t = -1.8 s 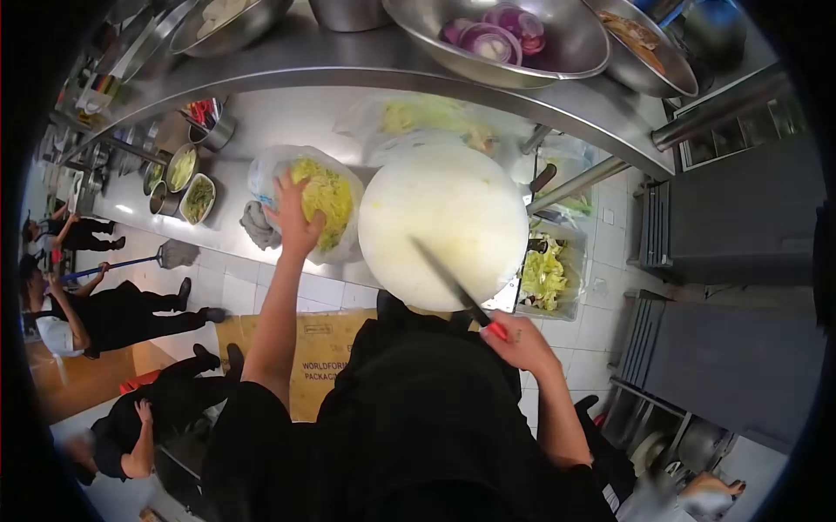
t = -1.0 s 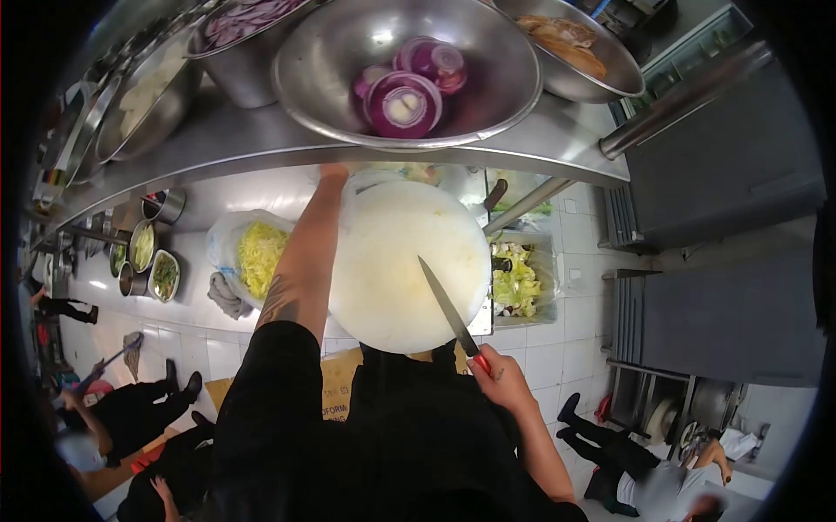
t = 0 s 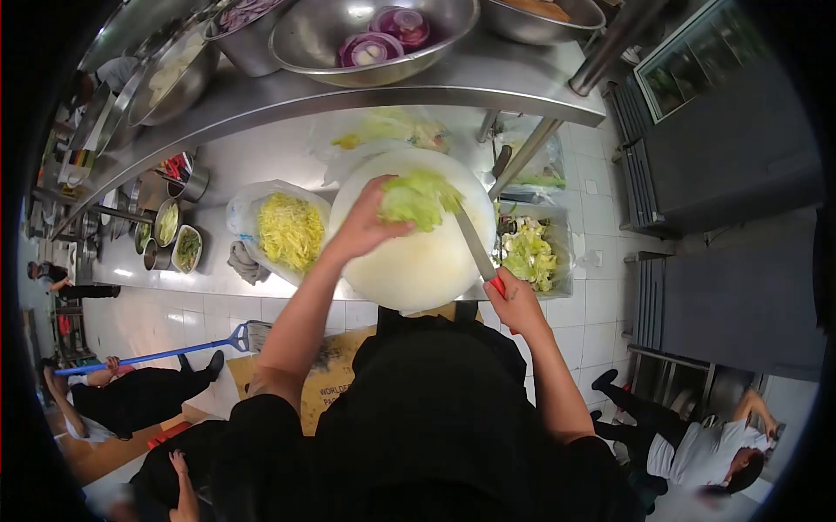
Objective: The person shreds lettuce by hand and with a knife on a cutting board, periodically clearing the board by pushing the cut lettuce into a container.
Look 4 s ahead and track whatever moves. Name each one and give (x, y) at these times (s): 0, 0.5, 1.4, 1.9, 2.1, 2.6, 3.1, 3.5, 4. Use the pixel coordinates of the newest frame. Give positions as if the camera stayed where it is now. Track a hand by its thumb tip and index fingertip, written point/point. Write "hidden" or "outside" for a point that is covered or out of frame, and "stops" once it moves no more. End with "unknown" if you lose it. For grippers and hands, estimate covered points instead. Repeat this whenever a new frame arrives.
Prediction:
red-handled kitchen knife: (479, 256) (490, 258) (465, 230) (463, 263) (455, 254) (520, 285) (473, 248) (403, 213) (440, 255)
small lettuce head: (415, 200) (422, 210) (421, 224) (419, 225) (422, 228) (382, 218) (406, 218) (401, 218) (414, 220)
left hand: (410, 225)/(400, 183) (389, 232)/(432, 211) (423, 225)/(404, 207) (422, 228)/(399, 211) (433, 243)/(413, 205) (389, 247)/(375, 192) (396, 243)/(395, 191) (404, 252)/(402, 237) (413, 248)/(401, 218)
right hand: (487, 286)/(496, 286) (493, 292)/(503, 295) (472, 270)/(482, 268) (480, 305)/(486, 300) (466, 293)/(474, 291) (525, 327)/(531, 319) (484, 286)/(493, 284) (428, 249)/(438, 245) (460, 284)/(469, 281)

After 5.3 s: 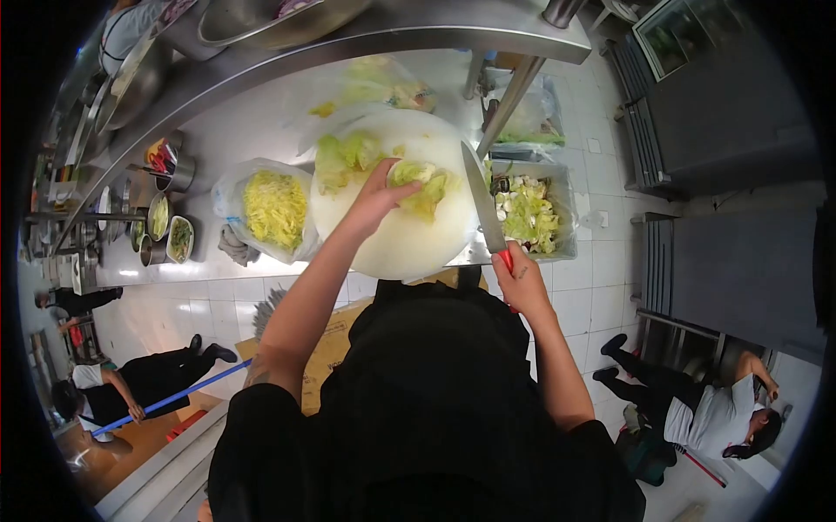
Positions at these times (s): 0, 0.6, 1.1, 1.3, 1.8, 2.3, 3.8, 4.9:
red-handled kitchen knife: (490, 222) (477, 257) (474, 255) (467, 257) (443, 248) (530, 241) (440, 250) (473, 242)
small lettuce head: (417, 183) (390, 190) (389, 176) (383, 180) (341, 218) (370, 228) (365, 224) (434, 149)
lettuce half: (347, 157) (347, 157) (347, 157) (347, 157) (347, 157) (347, 157) (347, 157) (367, 160)
left hand: (420, 180)/(410, 164) (387, 188)/(379, 168) (390, 179)/(382, 178) (376, 170)/(382, 170) (332, 212)/(342, 217) (359, 227)/(368, 226) (378, 236)/(360, 211) (347, 172)/(359, 140)
right hand: (495, 257)/(504, 262) (507, 297)/(519, 299) (498, 292)/(512, 295) (487, 289)/(500, 292) (463, 285)/(472, 282) (526, 278)/(532, 279) (470, 292)/(478, 285) (498, 286)/(507, 282)

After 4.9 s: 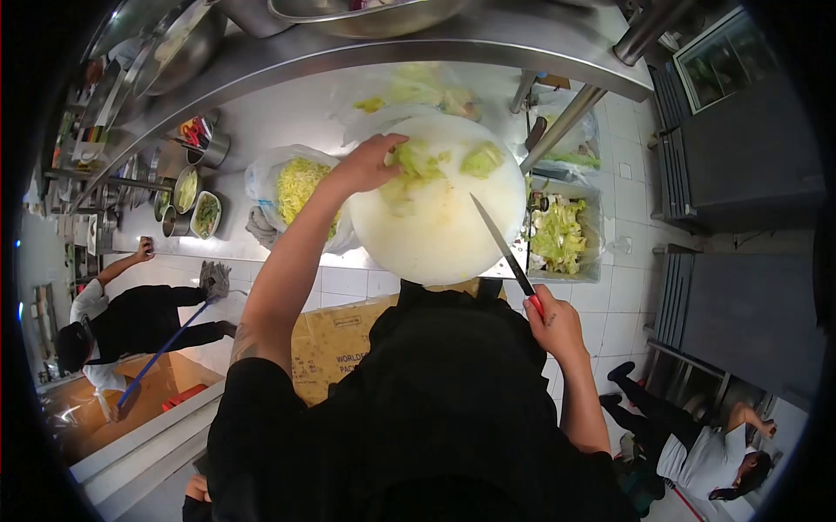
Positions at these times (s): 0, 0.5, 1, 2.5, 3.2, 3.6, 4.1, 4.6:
red-handled kitchen knife: (509, 257) (471, 274) (506, 249) (479, 242) (544, 260) (422, 228) (544, 274) (508, 252)
lettuce half: (414, 162) (425, 174) (394, 203) (450, 215) (447, 239) (354, 167) (391, 159) (390, 158)
left hand: (392, 171)/(407, 141) (419, 178)/(427, 162) (378, 192)/(402, 188) (442, 235)/(446, 223) (443, 252)/(443, 228) (362, 177)/(344, 155) (386, 170)/(398, 145) (474, 177)/(492, 146)
right hand: (528, 303)/(537, 300) (505, 313)/(514, 307) (523, 299)/(529, 293) (505, 288)/(512, 283) (546, 310)/(553, 312) (434, 262)/(442, 265) (542, 325)/(549, 322) (525, 294)/(530, 295)

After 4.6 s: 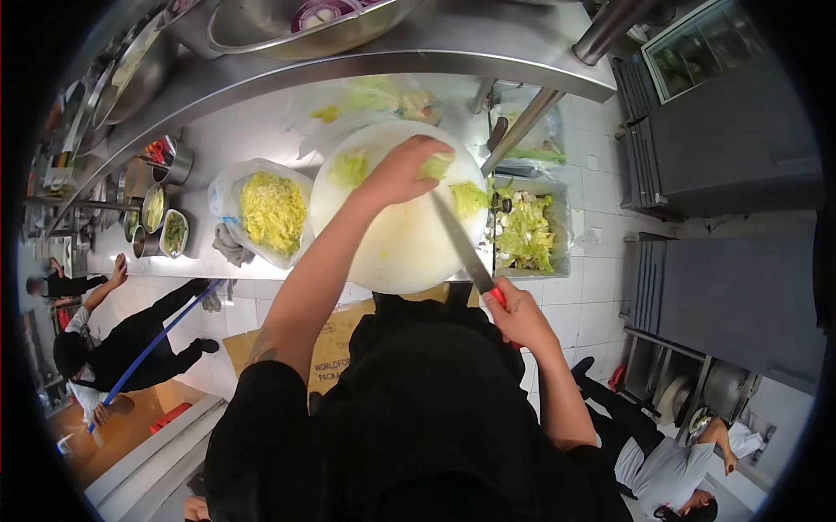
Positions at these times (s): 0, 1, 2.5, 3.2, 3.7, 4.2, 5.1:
red-handled kitchen knife: (470, 257) (431, 259) (437, 267) (447, 225) (422, 240) (412, 276) (375, 335)
small lettuce head: (434, 166) (344, 228) (265, 295) (294, 317) (289, 326) (310, 355) (258, 398)
left hand: (433, 183)/(449, 152) (344, 247)/(345, 209) (266, 306)/(255, 282) (296, 329)/(281, 306) (293, 338)/(278, 314) (313, 368)/(296, 346) (261, 410)/(245, 390)
right hand: (489, 299)/(495, 299) (446, 309)/(453, 305) (462, 290)/(462, 263) (467, 250)/(466, 223) (449, 264)/(442, 240) (443, 291)/(436, 268) (391, 361)/(388, 344)

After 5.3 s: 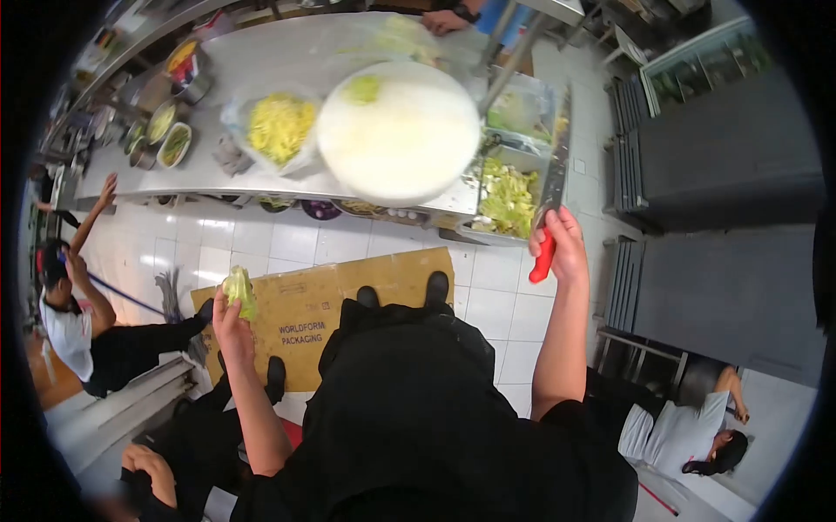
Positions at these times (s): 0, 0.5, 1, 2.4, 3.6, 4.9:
red-handled kitchen knife: (553, 189) (508, 225) (525, 249) (579, 209) (614, 236) (463, 162)
small lettuce head: (239, 292) (321, 243) (357, 176) (362, 141) stops
grey cleaning cloth: (231, 157) (231, 157) (231, 157) (295, 175) (582, 147) (212, 154)
left hand: (237, 301)/(229, 280) (326, 251)/(316, 227) (367, 187)/(356, 158) (289, 163)/(273, 149) (597, 167)/(600, 152) (346, 150)/(359, 103)
right hand: (547, 211)/(542, 215) (513, 257)/(515, 239) (527, 265)/(523, 262) (576, 238)/(577, 225) (618, 280)/(627, 272) (467, 202)/(473, 185)

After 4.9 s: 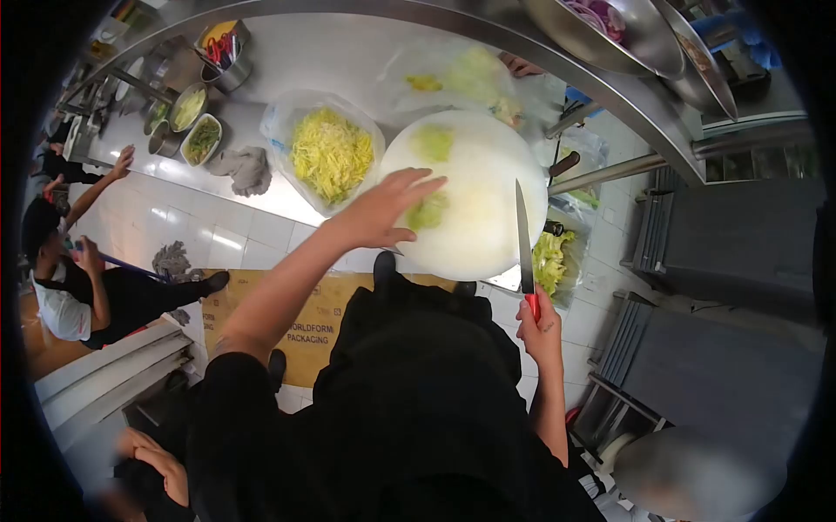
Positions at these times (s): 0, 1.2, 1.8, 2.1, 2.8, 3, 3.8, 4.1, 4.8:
red-handled kitchen knife: (525, 258) (534, 245) (516, 235) (515, 249) (504, 239) (498, 235) (493, 238) (493, 240) (484, 241)
small lettuce head: (426, 210) hidden (479, 226) (479, 231) (478, 227) stops
left hand: (415, 233)/(439, 184) (517, 210)/(511, 168) (469, 248)/(484, 231) (469, 248)/(483, 229) (468, 250)/(479, 232) (470, 249)/(480, 232) (466, 250)/(474, 237) stops
right hand: (521, 303)/(528, 283) (539, 291)/(542, 281) (534, 276)/(540, 273) (533, 285)/(542, 284) (524, 280)/(531, 274) (521, 275)/(527, 270) (511, 277)/(519, 273) (514, 283)/(524, 279) (505, 282)/(514, 275)

